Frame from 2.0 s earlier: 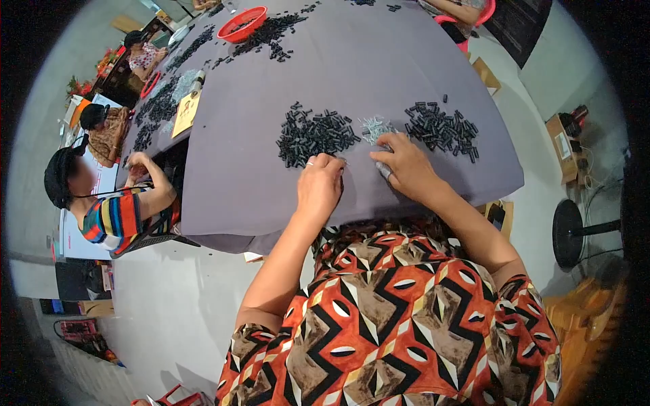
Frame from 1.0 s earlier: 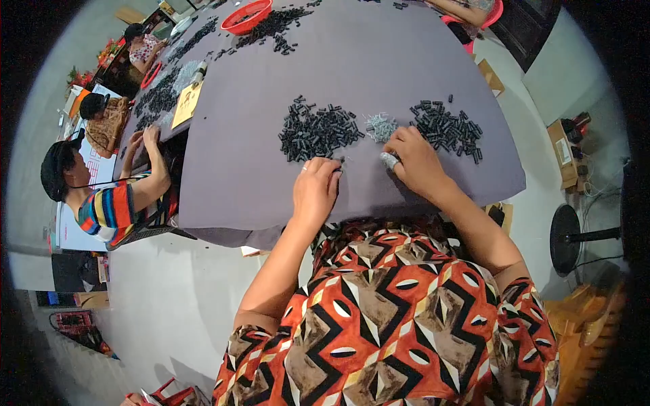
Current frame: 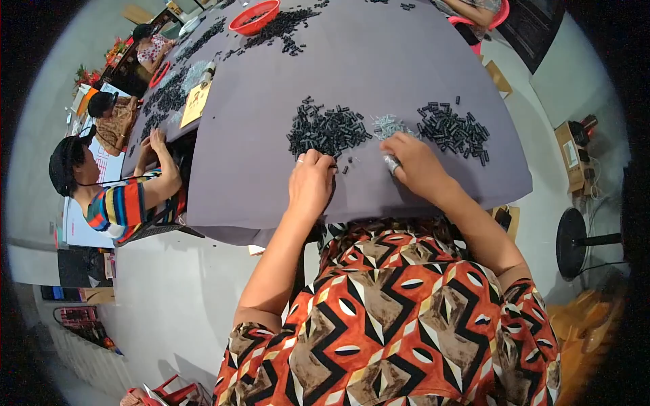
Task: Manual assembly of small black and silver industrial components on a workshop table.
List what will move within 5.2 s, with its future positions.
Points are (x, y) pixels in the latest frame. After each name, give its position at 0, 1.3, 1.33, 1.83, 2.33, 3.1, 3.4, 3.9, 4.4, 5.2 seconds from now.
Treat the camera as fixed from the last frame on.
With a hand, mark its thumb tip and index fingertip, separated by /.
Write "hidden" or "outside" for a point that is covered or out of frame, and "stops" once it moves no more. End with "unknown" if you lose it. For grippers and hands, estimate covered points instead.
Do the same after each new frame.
small black plastic tube: hidden (365, 166) (366, 166) (372, 176) (336, 180) (332, 180) (333, 182) (328, 181) (351, 176) (359, 180)
left hand: (331, 169)/(330, 166) (363, 171)/(364, 167) (364, 172)/(365, 168) (369, 183)/(370, 177) (335, 183)/(340, 182) (330, 184)/(333, 180) (332, 187)/(334, 179) (328, 186)/(331, 178) (351, 181)/(354, 176) (356, 185)/(360, 182)
right hand: (396, 162)/(391, 152) (374, 171)/(372, 167) (374, 171)/(372, 168) (378, 178)/(380, 172) (371, 173)/(374, 169) (376, 164)/(375, 155) (380, 161)/(372, 151) (364, 161)/(354, 157) (367, 180)/(356, 169) (368, 179)/(363, 177)

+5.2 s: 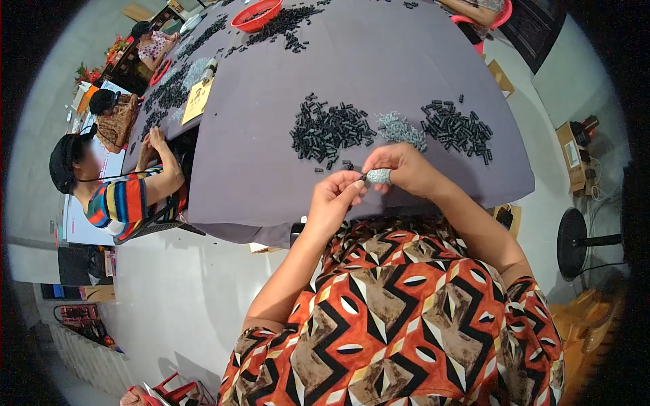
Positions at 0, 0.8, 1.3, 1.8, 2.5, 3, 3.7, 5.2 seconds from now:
left hand: (359, 182)/(363, 180) (360, 173)/(366, 173) (360, 176)/(366, 177) (373, 194)/(380, 195) (336, 162)/(340, 157) (350, 157)/(352, 150) (353, 157)/(350, 151) (326, 184)/(331, 180)
right hand: (372, 176)/(366, 175) (380, 179)/(364, 151) (372, 189)/(373, 175) (377, 204)/(381, 194) (403, 157)/(401, 150) (389, 162)/(387, 153) (392, 168)/(388, 158) (369, 159)/(362, 153)

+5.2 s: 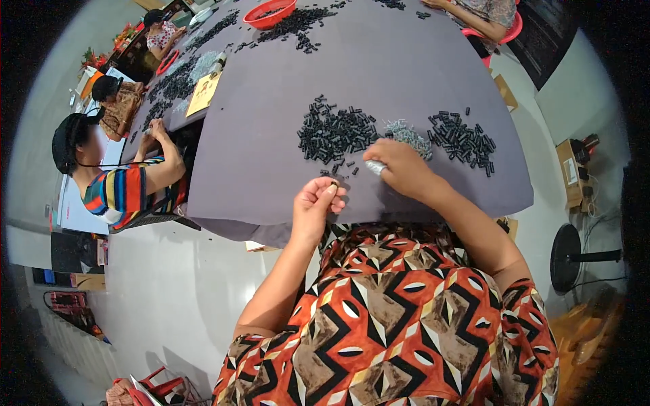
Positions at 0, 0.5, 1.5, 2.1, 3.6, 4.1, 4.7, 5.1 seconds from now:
small black plastic tube: (334, 184) (344, 188) (366, 195) (368, 191) (371, 181) (376, 198) hidden hidden
left hand: (331, 186)/(335, 182) (342, 191)/(344, 186) (362, 200)/(368, 195) (364, 193)/(370, 194) (367, 185)/(371, 183) (372, 199)/(376, 198) (346, 178)/(345, 175) (333, 168)/(325, 164)
right hand: (374, 164)/(368, 157) (370, 175)/(364, 169) (374, 195)/(371, 189) (377, 195)/(368, 190) (382, 198)/(371, 163) (379, 212)/(383, 196) (414, 178)/(423, 169) (437, 150)/(432, 134)

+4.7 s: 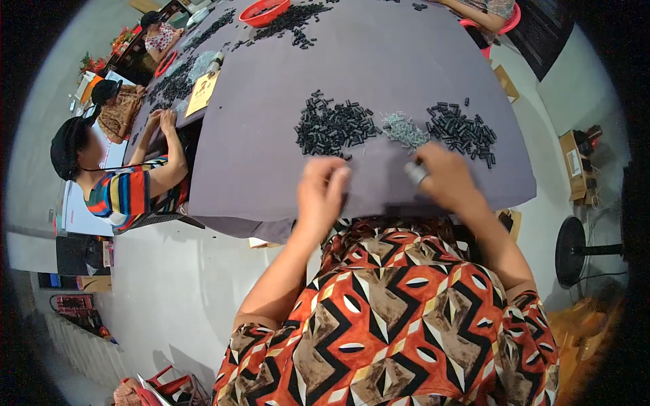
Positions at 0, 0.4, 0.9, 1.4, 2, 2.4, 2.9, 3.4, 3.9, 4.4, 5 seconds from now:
small black plastic tube: hidden hidden hidden hidden (366, 177) (370, 185) (361, 176) (361, 179) (363, 179) (366, 180) (339, 184)
left hand: (344, 172)/(343, 169) (332, 163)/(324, 159) (339, 166)/(332, 161) (342, 162)/(339, 158) (363, 182)/(366, 178) (366, 189)/(370, 184) (359, 177)/(365, 172) (351, 175)/(358, 170) (354, 175)/(360, 175) (359, 178)/(368, 182) (333, 184)/(342, 185)
right hand: (413, 171)/(422, 162) (436, 142)/(431, 127) (372, 157)/(370, 150) (381, 163)/(381, 159) (375, 179)/(373, 173) (382, 186)/(380, 181) (379, 177)/(378, 173) (376, 183)/(375, 177) (373, 181)/(372, 178) (374, 187)/(371, 181) (363, 158)/(362, 151)

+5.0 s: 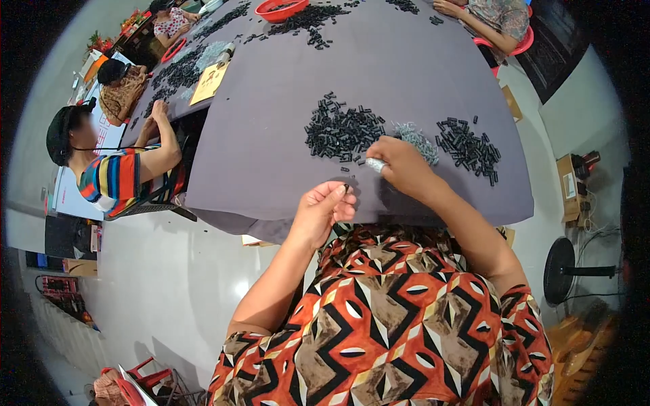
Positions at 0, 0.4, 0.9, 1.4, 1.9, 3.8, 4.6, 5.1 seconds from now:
small black plastic tube: (346, 188) (349, 186) (371, 184) (371, 187) (372, 203) hidden hidden hidden
left hand: (340, 188)/(349, 189) (343, 185)/(351, 187) (364, 188)/(371, 187) (365, 189)/(370, 189) (366, 197)/(373, 203) (339, 169)/(340, 162) (342, 169)/(341, 165) (350, 161)/(348, 157)
right hand: (372, 165)/(371, 157) (373, 176)/(374, 171) (380, 189)/(377, 181) (380, 186)/(376, 180) (387, 203)/(382, 196) (446, 135)/(440, 124) (435, 164)/(432, 154) (420, 176)/(419, 168)

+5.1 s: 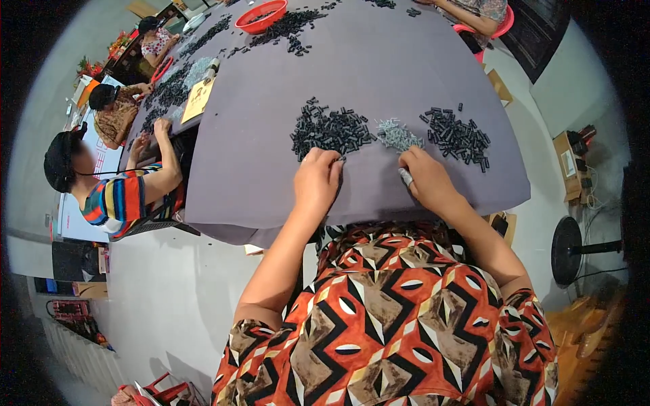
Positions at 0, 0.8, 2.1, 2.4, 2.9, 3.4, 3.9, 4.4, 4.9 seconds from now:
small black plastic tube: hidden hidden (344, 172) (343, 173) (363, 185) (364, 185) (365, 184) (366, 189) (361, 178)
left hand: (337, 163)/(335, 160) (342, 152)/(337, 147) (338, 171)/(348, 163) (337, 172)/(343, 165) (360, 184)/(361, 171) (361, 182)/(361, 172) (362, 183)/(362, 173) (365, 185)/(364, 174) (356, 180)/(363, 177)
right hand: (409, 171)/(407, 163) (398, 176)/(395, 166) (406, 174)/(395, 161) (404, 175)/(395, 163) (375, 187)/(368, 183) (375, 186)/(370, 183) (374, 188)/(371, 184) (375, 191)/(371, 186) (372, 186)/(367, 179)

